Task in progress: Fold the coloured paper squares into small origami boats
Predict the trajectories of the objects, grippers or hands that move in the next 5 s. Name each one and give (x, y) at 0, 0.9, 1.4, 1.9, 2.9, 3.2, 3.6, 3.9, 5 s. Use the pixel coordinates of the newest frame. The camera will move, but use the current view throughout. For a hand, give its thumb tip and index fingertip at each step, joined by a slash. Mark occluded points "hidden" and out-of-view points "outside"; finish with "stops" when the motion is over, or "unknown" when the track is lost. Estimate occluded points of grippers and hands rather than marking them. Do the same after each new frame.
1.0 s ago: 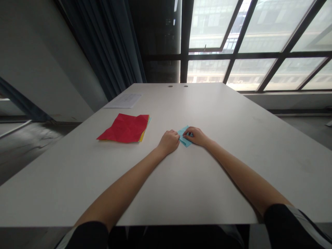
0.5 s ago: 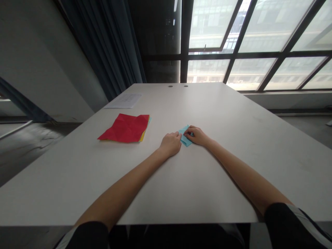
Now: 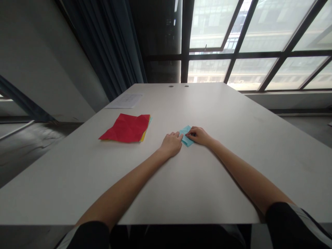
left hand: (180, 142)/(183, 136) (185, 141)/(182, 136) (189, 147)/(184, 136) (182, 141)/(181, 143) (174, 129)/(172, 124) (175, 135)/(175, 128) (175, 135)/(178, 133) (175, 136)/(179, 136) (179, 137)/(183, 135)
right hand: (188, 136)/(186, 136) (187, 144)/(186, 136) (194, 126)/(191, 129) (199, 121)/(194, 124) (190, 134)/(188, 129) (192, 134)/(188, 128) (195, 133)/(189, 133) (196, 133)/(189, 133) (187, 136)/(182, 134)

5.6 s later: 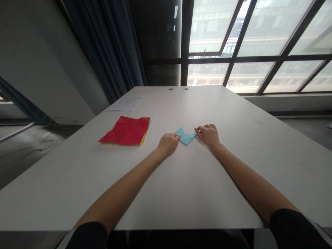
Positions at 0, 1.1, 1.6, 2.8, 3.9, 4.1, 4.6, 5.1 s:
light blue origami paper: (185, 138) (189, 140) (189, 140) (189, 144) (189, 138) stops
left hand: (178, 141)/(181, 138) (183, 143)/(187, 141) (183, 144)/(186, 142) (183, 143)/(184, 143) (181, 142)/(184, 142) (180, 142)/(185, 142) (181, 143)/(188, 137) (180, 143)/(185, 141)
right hand: (196, 129)/(198, 132) (189, 137)/(190, 128) (190, 137)/(190, 130) (193, 142)/(186, 138) (189, 145)/(185, 136) (189, 145)/(185, 132) stops

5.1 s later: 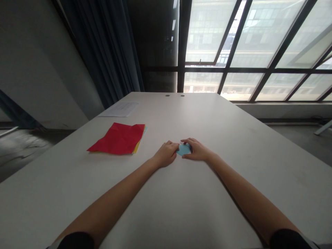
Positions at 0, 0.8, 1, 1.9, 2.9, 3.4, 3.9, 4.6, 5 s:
light blue origami paper: (184, 149) (178, 145) (178, 144) (178, 146) (177, 144) (178, 145) (178, 144) (176, 143) (178, 141)
left hand: (175, 152)/(180, 150) (172, 138)/(174, 139) (176, 141)/(177, 141) (178, 144)/(175, 141) (176, 148)/(175, 136) (173, 148)/(174, 136) unknown
right hand: (184, 158)/(181, 141) (183, 151)/(179, 144) (183, 149)/(175, 144) (176, 151)/(176, 140) (180, 146)/(176, 140) (184, 145)/(180, 137) (184, 143)/(181, 138) (182, 142)/(180, 136) (183, 142)/(182, 134)

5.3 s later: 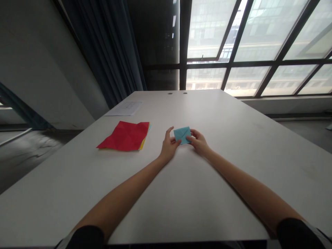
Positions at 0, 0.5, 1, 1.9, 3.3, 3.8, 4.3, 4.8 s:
light blue origami paper: (183, 136) (186, 140) (183, 140) (183, 143) stops
left hand: (182, 140)/(173, 128) (185, 142)/(184, 140) (178, 138)/(176, 134) (179, 145)/(179, 142) stops
right hand: (187, 136)/(187, 131) (190, 132)/(189, 133) (186, 139)/(185, 133) (188, 141)/(186, 138) (188, 143)/(186, 144) (190, 146)/(187, 144) (190, 142)/(187, 138) (189, 142)/(186, 141)

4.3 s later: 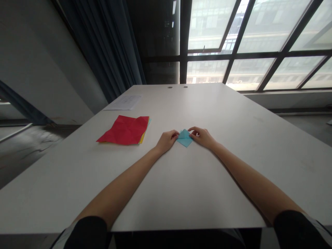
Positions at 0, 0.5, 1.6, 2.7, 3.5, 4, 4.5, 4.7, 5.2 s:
left hand: (178, 136)/(180, 135) (177, 137)/(181, 136) (182, 142)/(185, 141) (182, 144)/(184, 140) (180, 142)/(182, 141) (178, 137)/(180, 136) (178, 136)/(178, 135) (177, 138)/(179, 136) (181, 139)/(180, 137)
right hand: (191, 135)/(188, 131) (190, 135)/(186, 134) (187, 136)/(186, 136) (194, 137)/(193, 135) (188, 145)/(186, 137) (188, 140)/(185, 137) (190, 136)/(188, 136) (191, 138)/(188, 138) (189, 138)/(187, 135)

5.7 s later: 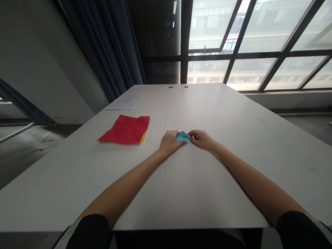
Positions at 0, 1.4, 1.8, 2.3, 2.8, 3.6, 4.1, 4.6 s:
left hand: (186, 143)/(180, 135) (183, 144)/(184, 143) (182, 146)/(188, 141) (175, 149)/(189, 144) (181, 145)/(186, 147) (184, 141)/(184, 135) (186, 137)/(184, 136) (184, 138)/(183, 136)
right hand: (192, 139)/(188, 137) (190, 140)/(188, 140) (190, 140)/(191, 141) (193, 138)/(192, 137) (196, 136)/(194, 137) (188, 139)/(185, 136) stops

